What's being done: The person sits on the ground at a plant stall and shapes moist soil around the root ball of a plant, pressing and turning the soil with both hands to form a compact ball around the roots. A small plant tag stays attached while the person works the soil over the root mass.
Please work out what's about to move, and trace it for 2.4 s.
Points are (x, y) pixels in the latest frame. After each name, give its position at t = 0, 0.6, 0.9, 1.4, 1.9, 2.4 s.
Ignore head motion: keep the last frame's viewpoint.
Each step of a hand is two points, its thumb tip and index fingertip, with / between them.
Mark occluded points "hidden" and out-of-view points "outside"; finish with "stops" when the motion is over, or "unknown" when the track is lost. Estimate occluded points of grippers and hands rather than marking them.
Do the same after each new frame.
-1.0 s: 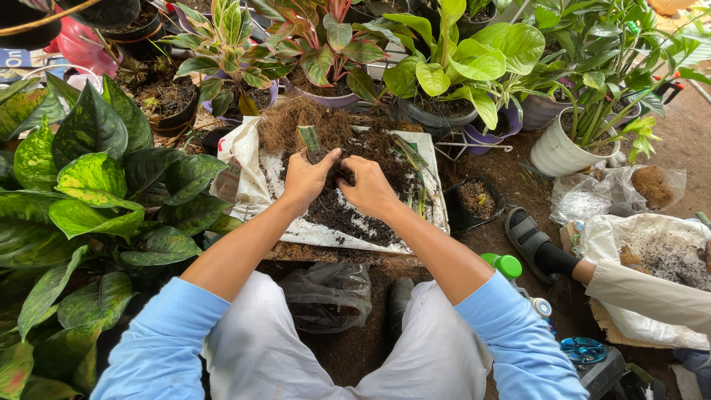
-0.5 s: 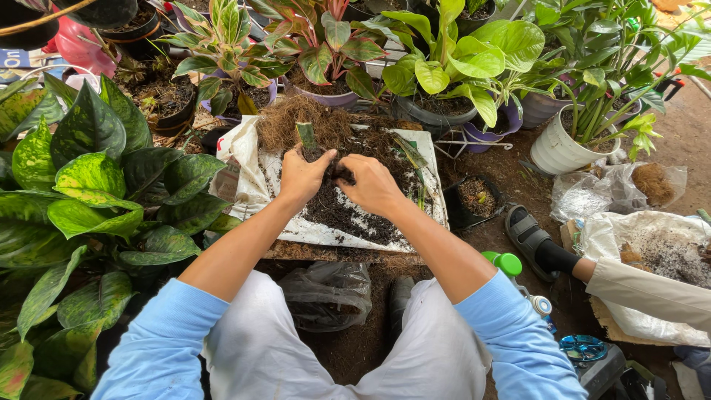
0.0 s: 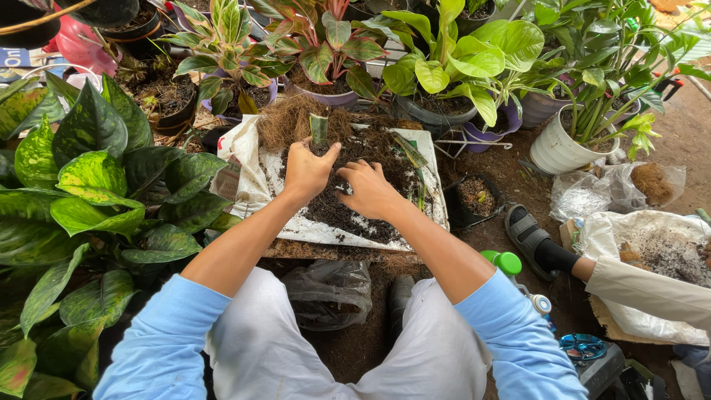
left hand: (341, 142)/(333, 150) (343, 145)/(337, 146) (342, 144)/(335, 149) (343, 148)/(335, 149) (337, 158)/(329, 136) (335, 158)/(323, 139)
right hand: (338, 197)/(340, 178) (333, 198)/(337, 183) (334, 198)/(337, 180) (337, 198)/(344, 191) (350, 196)/(359, 185) (357, 207)/(357, 190)

